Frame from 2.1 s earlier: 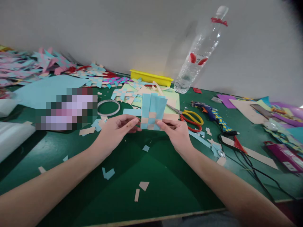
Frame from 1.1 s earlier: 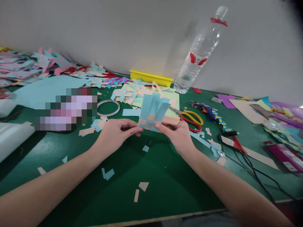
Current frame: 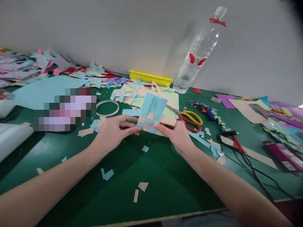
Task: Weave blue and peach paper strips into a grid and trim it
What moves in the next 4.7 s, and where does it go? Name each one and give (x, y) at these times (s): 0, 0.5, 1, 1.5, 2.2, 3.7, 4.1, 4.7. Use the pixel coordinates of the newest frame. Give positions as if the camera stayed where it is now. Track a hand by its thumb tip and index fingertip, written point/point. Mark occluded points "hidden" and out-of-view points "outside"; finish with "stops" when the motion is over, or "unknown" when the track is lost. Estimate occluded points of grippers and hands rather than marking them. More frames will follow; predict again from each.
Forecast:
blue and peach woven paper grid: (152, 115) (152, 117) (151, 118) (149, 120) (153, 116) (148, 120) (148, 121) (145, 123)
left hand: (141, 127)/(138, 122) (140, 127)/(139, 128) (142, 127)/(142, 120) (139, 124)/(138, 119) (141, 127)/(140, 118) (144, 133)/(145, 132) (143, 131)/(142, 128) (140, 130)/(138, 134)
right hand: (156, 124)/(154, 121) (156, 127)/(153, 124) (155, 127)/(153, 124) (154, 131)/(154, 131) (157, 124)/(156, 123) (153, 130)/(150, 126) (153, 131)/(152, 133) (152, 133)/(149, 135)

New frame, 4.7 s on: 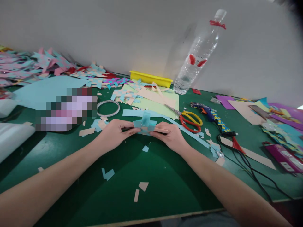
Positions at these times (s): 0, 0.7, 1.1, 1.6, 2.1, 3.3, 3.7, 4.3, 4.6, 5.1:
blue and peach woven paper grid: (146, 124) (148, 121) (151, 119) stops
left hand: (140, 130)/(138, 134) (142, 133)/(145, 125) (142, 131)/(145, 127) (142, 130)/(142, 134) (143, 131)/(144, 137) (140, 127)/(142, 118) (141, 127)/(141, 120) (141, 127)/(140, 117) (141, 128)/(139, 118) (140, 128)/(140, 123)
right hand: (152, 134)/(149, 135) (154, 130)/(151, 128) (155, 128)/(153, 129) (155, 129)/(154, 131) (156, 129)/(153, 127) (155, 126)/(153, 123) (155, 127)/(152, 122) (155, 127)/(152, 122) (154, 127)/(152, 124) (154, 127)/(153, 125)

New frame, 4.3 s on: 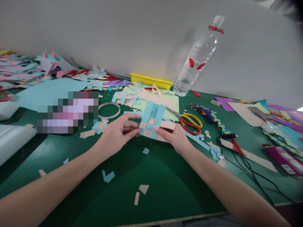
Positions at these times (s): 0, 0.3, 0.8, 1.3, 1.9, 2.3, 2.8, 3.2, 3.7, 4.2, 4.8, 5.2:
left hand: (141, 130)/(140, 119) (142, 130)/(140, 121) (141, 131)/(141, 125) (142, 131)/(141, 124) (142, 130)/(140, 120) (143, 131)/(141, 119) (144, 130)/(146, 128) (144, 129)/(147, 129) (143, 130)/(146, 132) (141, 127)/(140, 128) (141, 127)/(142, 128) (142, 128)/(142, 129)

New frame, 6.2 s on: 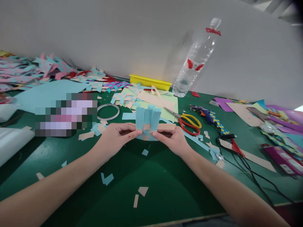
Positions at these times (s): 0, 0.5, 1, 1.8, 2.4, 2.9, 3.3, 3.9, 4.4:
left hand: (142, 132)/(140, 136) (142, 133)/(141, 137) (142, 133)/(140, 134) (142, 132)/(139, 134) (142, 131)/(138, 134) (142, 132)/(137, 134) (142, 132)/(137, 134) (140, 130)/(138, 131) (141, 131)/(136, 129)

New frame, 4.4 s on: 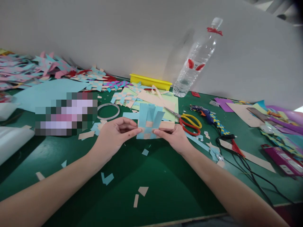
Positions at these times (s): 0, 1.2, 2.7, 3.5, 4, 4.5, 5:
blue and peach woven paper grid: (150, 122) (156, 117) (149, 123) (142, 127) stops
left hand: (142, 131)/(136, 128) (142, 132)/(140, 128) (142, 130)/(140, 135) (145, 136)/(144, 135) (145, 136)/(144, 138) (146, 138)/(142, 142) (143, 135)/(141, 138)
right hand: (155, 132)/(152, 128) (160, 127)/(156, 123) (154, 135)/(150, 127) (151, 140)/(148, 138) (152, 138)/(150, 141) (151, 139)/(149, 140) (156, 130)/(154, 131)

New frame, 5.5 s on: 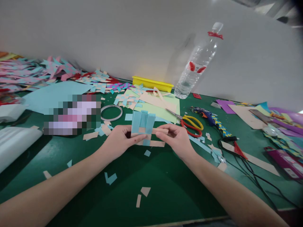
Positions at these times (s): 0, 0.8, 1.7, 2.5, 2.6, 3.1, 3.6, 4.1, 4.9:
blue and peach woven paper grid: (143, 129) (141, 133) (145, 134) (145, 132) (145, 132) (144, 135) (143, 135) (144, 132) (147, 139)
left hand: (146, 136)/(144, 138) (146, 134)/(145, 135) (146, 135)/(147, 136) (143, 130)/(141, 134) (142, 129)/(142, 129) (143, 134)/(144, 133) (143, 133)/(143, 135) (144, 139)/(145, 132) (148, 140)/(149, 140)
right hand: (157, 134)/(155, 130) (156, 136)/(155, 136) (155, 135)/(154, 133) (156, 136)/(154, 136) (157, 135)/(154, 136) (156, 138)/(152, 138) (154, 139)/(151, 141) (154, 138)/(151, 139) (156, 139)/(155, 124)

